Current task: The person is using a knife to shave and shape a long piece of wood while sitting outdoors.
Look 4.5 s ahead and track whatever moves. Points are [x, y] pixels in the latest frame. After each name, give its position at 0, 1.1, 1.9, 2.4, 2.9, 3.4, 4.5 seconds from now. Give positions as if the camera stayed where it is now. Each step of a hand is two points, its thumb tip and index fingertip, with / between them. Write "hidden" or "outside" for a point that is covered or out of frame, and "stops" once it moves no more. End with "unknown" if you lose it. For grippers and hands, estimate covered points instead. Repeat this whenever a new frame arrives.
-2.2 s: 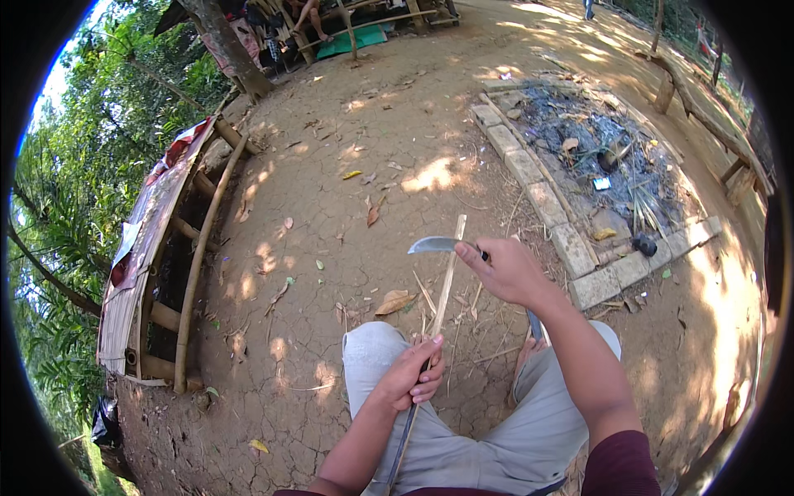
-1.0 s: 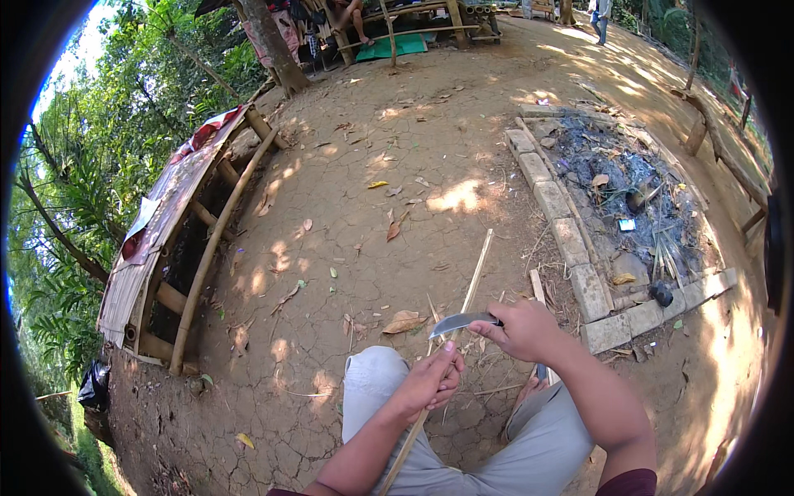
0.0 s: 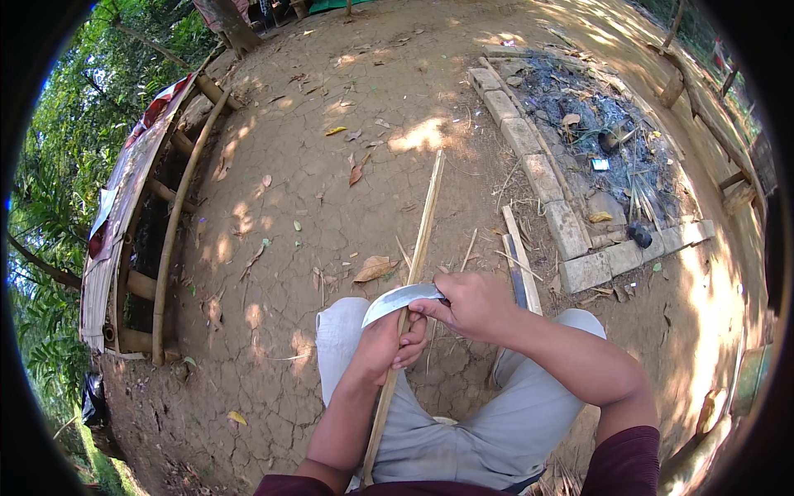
curved knife: [428, 293] [469, 201] [432, 288] [466, 213] [462, 216] [486, 181] [431, 243]
long bamboo strip: [404, 315] [412, 316] [413, 329] [414, 327] [412, 331] [425, 261] [402, 281]
left hand: [399, 291]/[413, 321] [407, 287]/[420, 323] [404, 297]/[427, 329] [413, 307]/[426, 339] [403, 309]/[431, 332] [420, 238]/[444, 248] [411, 252]/[424, 257]
right hand: [414, 310]/[449, 300] [457, 208]/[491, 213] [420, 297]/[457, 289] [455, 219]/[490, 228] [456, 227]/[487, 250] [456, 188]/[459, 212] [419, 254]/[455, 260]

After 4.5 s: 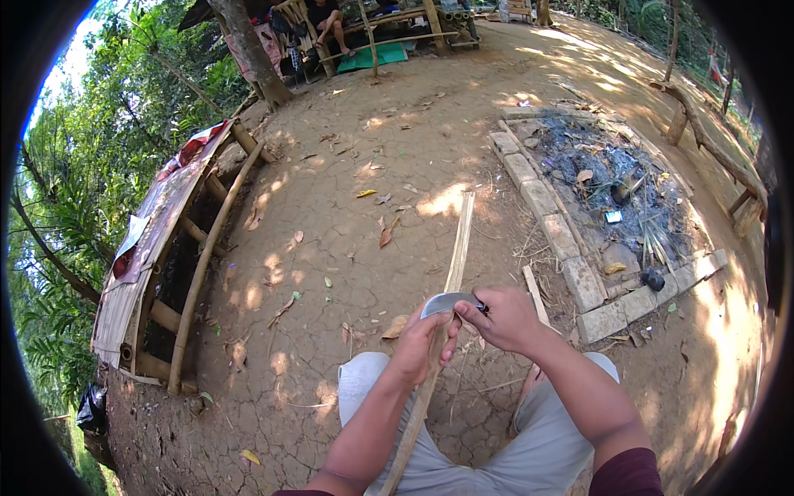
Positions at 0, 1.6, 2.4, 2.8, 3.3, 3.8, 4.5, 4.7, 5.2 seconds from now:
curved knife: [464, 300] [462, 313] [498, 250] [471, 300] [468, 306] [467, 305] [467, 305] [462, 313] [512, 225]
long bamboo strip: [439, 332] [436, 346] [443, 343] [443, 339] [442, 339] [441, 340] [441, 341] [439, 342] [456, 343]
left hand: [447, 307]/[458, 311] [446, 315]/[445, 343] [458, 318]/[458, 338] [455, 317]/[457, 332] [453, 316]/[454, 334] [445, 316]/[453, 333] [451, 317]/[453, 335] [446, 318]/[450, 335] [460, 325]/[463, 346]
right hand: [455, 309]/[484, 315] [449, 321]/[484, 324] [494, 258]/[516, 284] [457, 313]/[490, 315] [455, 315]/[487, 321] [455, 315]/[486, 320] [455, 314]/[486, 318] [450, 322]/[483, 325] [512, 233]/[527, 264]

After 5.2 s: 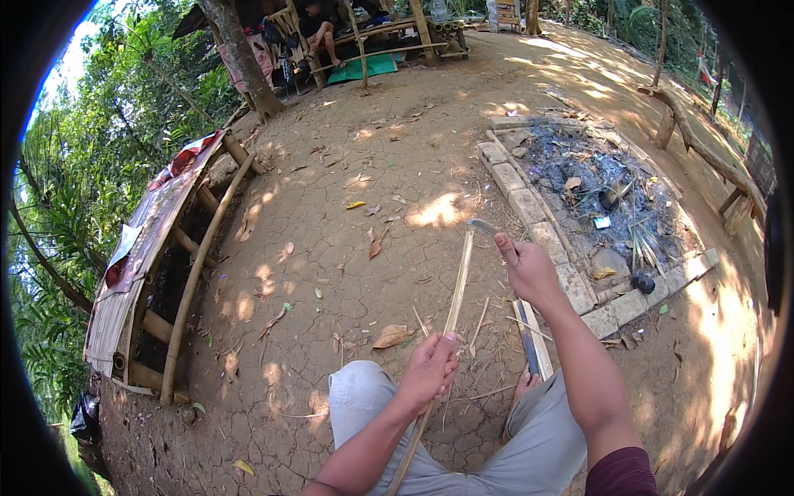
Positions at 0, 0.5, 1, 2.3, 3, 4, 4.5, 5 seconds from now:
curved knife: [496, 233] [442, 313] [441, 314] [442, 315] [444, 314] [444, 314] [494, 260] [447, 329]
long bamboo strip: [443, 350] [446, 348] [438, 342] [432, 340] [433, 340] [434, 340] [422, 345] [424, 355]
left hand: [447, 332]/[450, 353] [457, 332]/[462, 352] [446, 328]/[455, 343] [440, 327]/[451, 340] [439, 326]/[451, 341] [440, 324]/[452, 340] [438, 324]/[441, 327] [427, 332]/[435, 332]
right hand: [496, 240]/[512, 271] [440, 322]/[429, 351] [442, 319]/[440, 354] [446, 321]/[444, 360] [446, 319]/[446, 362] [448, 318]/[445, 360] [487, 270]/[474, 286] [435, 344]/[463, 333]

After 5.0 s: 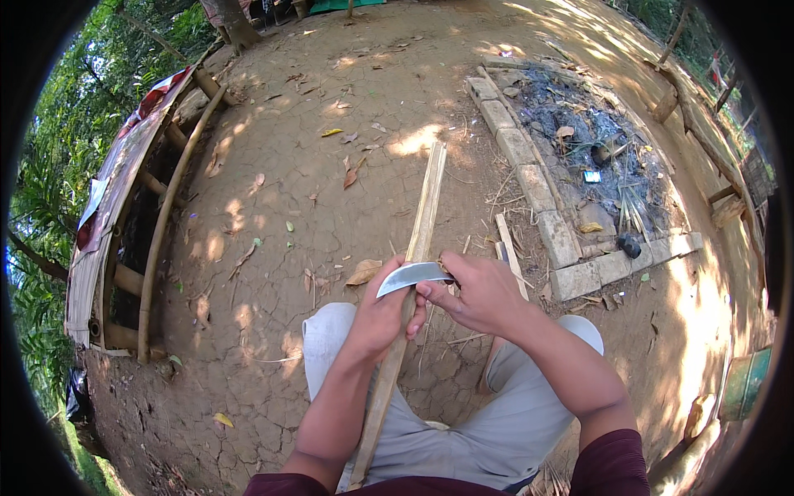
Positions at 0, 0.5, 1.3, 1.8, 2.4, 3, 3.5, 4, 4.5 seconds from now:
curved knife: [434, 272] [442, 237] [424, 260] [423, 259] [425, 269] [426, 260] [429, 258] [428, 260] [440, 251]
long bamboo strip: [407, 301] [406, 297] [402, 300] [396, 301] [399, 298] [402, 284] stops
left hand: [411, 274]/[421, 275] [412, 268]/[428, 270] [411, 264]/[422, 284] [400, 253]/[418, 279] [423, 267]/[423, 278] [409, 270]/[424, 279] [411, 266]/[423, 282] [411, 267]/[422, 285] [421, 269]/[425, 292]
right hand: [422, 290]/[452, 278] [427, 253]/[465, 244] [420, 270]/[447, 264] [430, 276]/[445, 269] [431, 276]/[449, 271] [431, 269]/[452, 268] [427, 269]/[453, 267] [426, 270]/[453, 268] [437, 257]/[467, 255]

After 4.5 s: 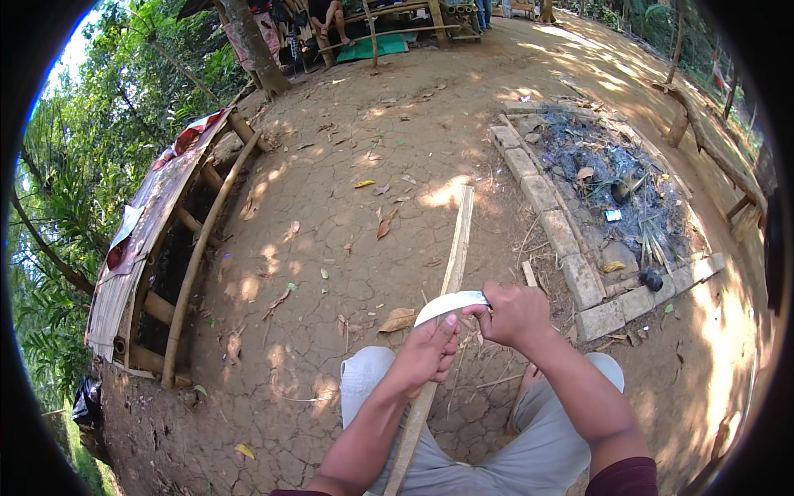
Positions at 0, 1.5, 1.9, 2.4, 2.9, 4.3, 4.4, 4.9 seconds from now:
curved knife: [470, 299] [502, 251] [500, 255] [538, 237] [513, 222] [476, 292] [480, 296] [501, 257]
long bamboo strip: [440, 329] [458, 347] [458, 352] [447, 347] [480, 353] [448, 332] [458, 331] [461, 329]
left hand: [453, 315]/[456, 337] [466, 335]/[468, 353] [467, 338]/[468, 356] [453, 340]/[460, 357] [481, 331]/[503, 344] [456, 297]/[469, 313] [464, 296]/[476, 309] [462, 305]/[475, 320]
right hand: [468, 305]/[494, 302] [497, 258]/[519, 271] [497, 259]/[521, 259] [543, 234]/[557, 262] [511, 223]/[518, 255] [470, 305]/[487, 308] [474, 309]/[495, 308] [497, 264]/[519, 278]

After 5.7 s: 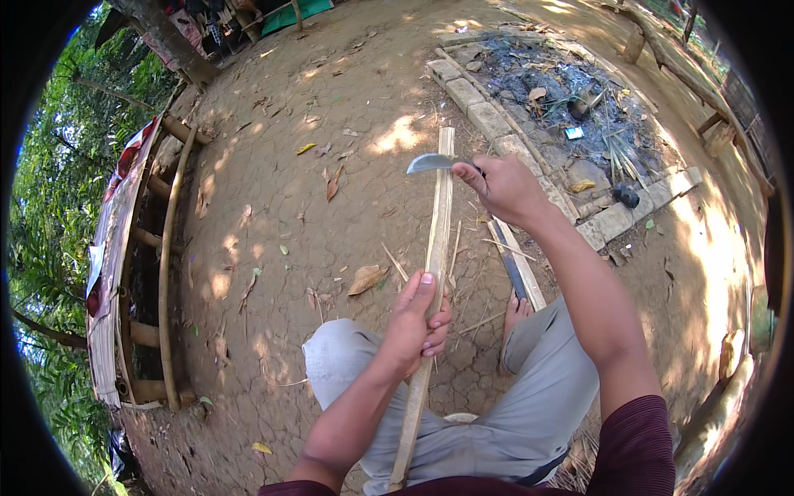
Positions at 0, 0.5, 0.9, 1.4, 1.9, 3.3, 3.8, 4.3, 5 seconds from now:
curved knife: [457, 162] [464, 147] [451, 191] [447, 194] [492, 137] [422, 239] [420, 247] [421, 248] [421, 255]
long bamboo strip: [433, 288] [434, 293] [424, 292] [422, 293] [429, 289] [402, 285] [399, 283] stops
left hand: [424, 273]/[441, 290] [433, 273]/[448, 291] [419, 269]/[433, 287] [422, 273]/[438, 291] [426, 270]/[448, 283] [389, 265]/[412, 266] [402, 266]/[406, 261] [398, 267]/[405, 265] [398, 269]/[396, 268]
right hand: [450, 175]/[479, 188] [477, 141]/[497, 160] [448, 194]/[480, 208] [444, 196]/[478, 210] [484, 136]/[501, 173] [423, 257]/[449, 252] [416, 262]/[453, 262] [410, 269]/[452, 269] [407, 271]/[452, 265]

